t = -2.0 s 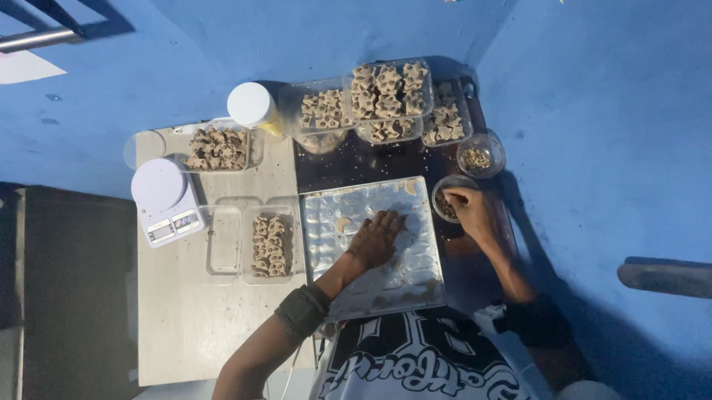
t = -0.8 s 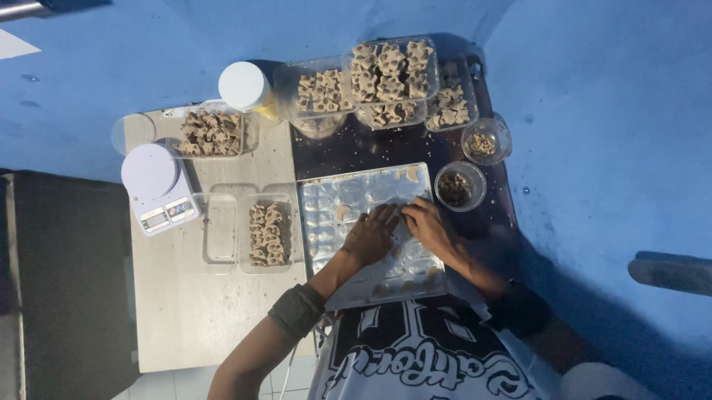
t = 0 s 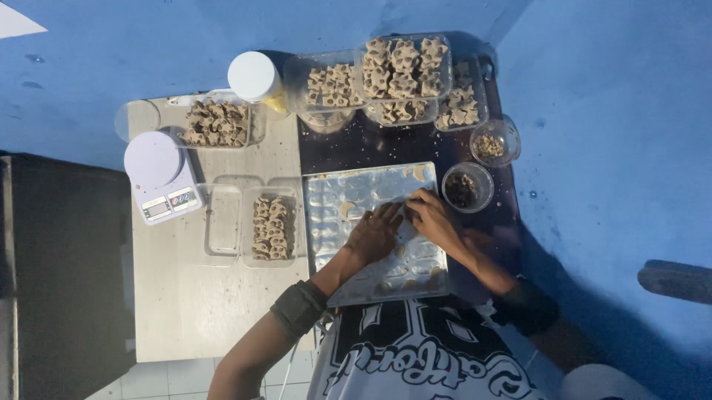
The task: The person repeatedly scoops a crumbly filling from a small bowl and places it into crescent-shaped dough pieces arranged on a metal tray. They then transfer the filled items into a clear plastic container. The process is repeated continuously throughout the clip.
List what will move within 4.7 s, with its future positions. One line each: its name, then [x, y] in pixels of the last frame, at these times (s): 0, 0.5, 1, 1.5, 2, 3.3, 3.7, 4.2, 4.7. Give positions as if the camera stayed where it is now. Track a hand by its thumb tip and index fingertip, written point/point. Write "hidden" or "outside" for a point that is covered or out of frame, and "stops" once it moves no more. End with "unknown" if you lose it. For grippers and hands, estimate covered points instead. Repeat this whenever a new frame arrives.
small tan cookie with dark filling: hidden hidden [407, 225] [385, 216] [344, 212] [252, 249] [253, 249] hidden hidden
left hand: [393, 240]/[398, 216] [394, 238]/[400, 216] [391, 241]/[397, 218] [374, 248]/[374, 219] [303, 261]/[291, 235] [248, 284]/[234, 266] [250, 285]/[234, 267] [306, 262]/[301, 241] [370, 256]/[371, 236]
right hand: [415, 219]/[406, 203] [414, 218]/[407, 208] [409, 228]/[411, 215] [388, 220]/[381, 212] [348, 204]/[337, 203] [254, 245]/[252, 241] [252, 244]/[248, 240] [353, 244]/[347, 235] [389, 292]/[382, 282]

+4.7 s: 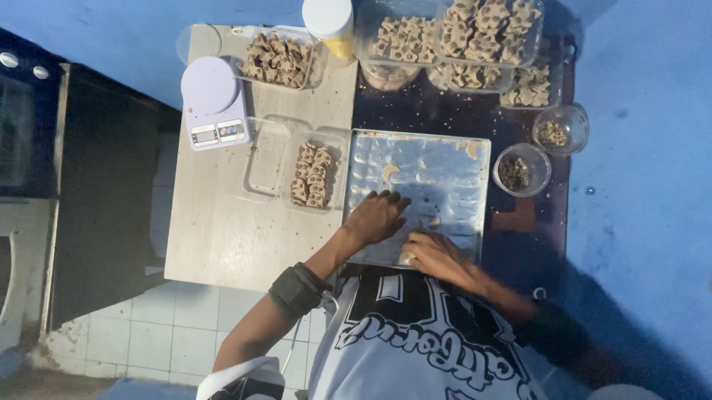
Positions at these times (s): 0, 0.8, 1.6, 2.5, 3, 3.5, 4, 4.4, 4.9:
crescent-shaped dough piece: [409, 257] [445, 223] [452, 203] [456, 188] [451, 184] stops
left hand: [402, 223]/[407, 203] [477, 149]/[478, 142] [462, 141]/[445, 134] [436, 156]/[435, 150] [444, 181]/[433, 160] [440, 179]/[432, 158] [446, 179]/[433, 157] [451, 182]/[431, 151] [446, 180]/[431, 162]
right hand: [412, 263]/[406, 252] [444, 227]/[441, 214] [450, 207]/[449, 200] [451, 186]/[455, 179] [460, 187]/[456, 178] [461, 189]/[457, 179] [458, 189]/[462, 181] [494, 177]/[494, 171] [501, 172]/[500, 164]

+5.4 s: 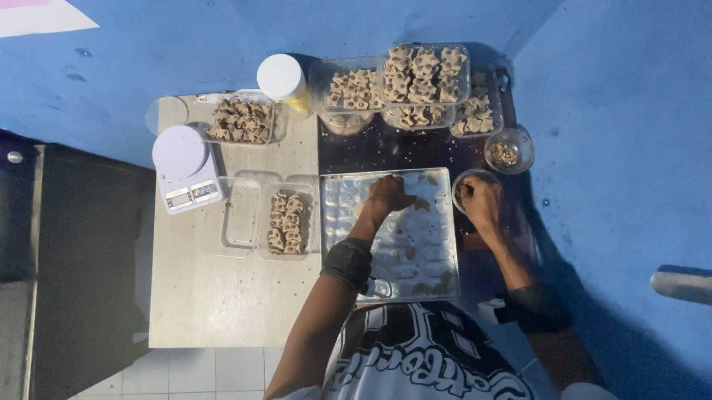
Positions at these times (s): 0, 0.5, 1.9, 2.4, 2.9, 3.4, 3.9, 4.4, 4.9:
right hand: [461, 185]/[462, 181] [464, 191]/[466, 185] [459, 191]/[463, 189] [462, 189]/[466, 186] [465, 188]/[465, 181] [451, 189]/[454, 182] [425, 209]/[423, 205] [427, 205]/[427, 199] [427, 211]/[421, 200]

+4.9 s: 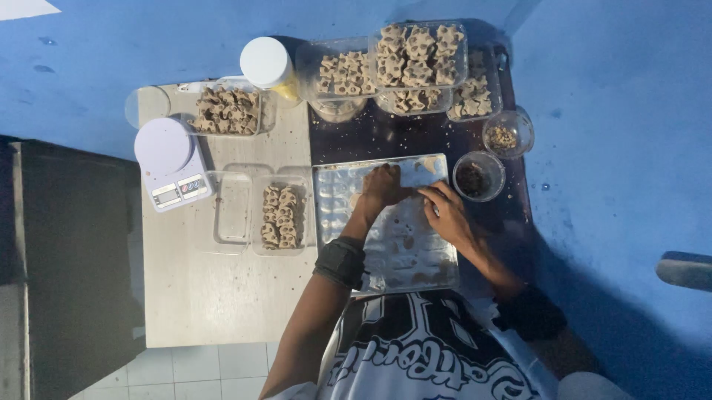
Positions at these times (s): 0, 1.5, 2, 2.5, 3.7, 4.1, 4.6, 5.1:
right hand: [426, 200]/[419, 189] [454, 179]/[454, 175] [454, 180]/[453, 175] [451, 180]/[453, 172] [465, 163]/[464, 159] [458, 169]/[457, 163] [472, 155]/[463, 161] [464, 164]/[458, 165]

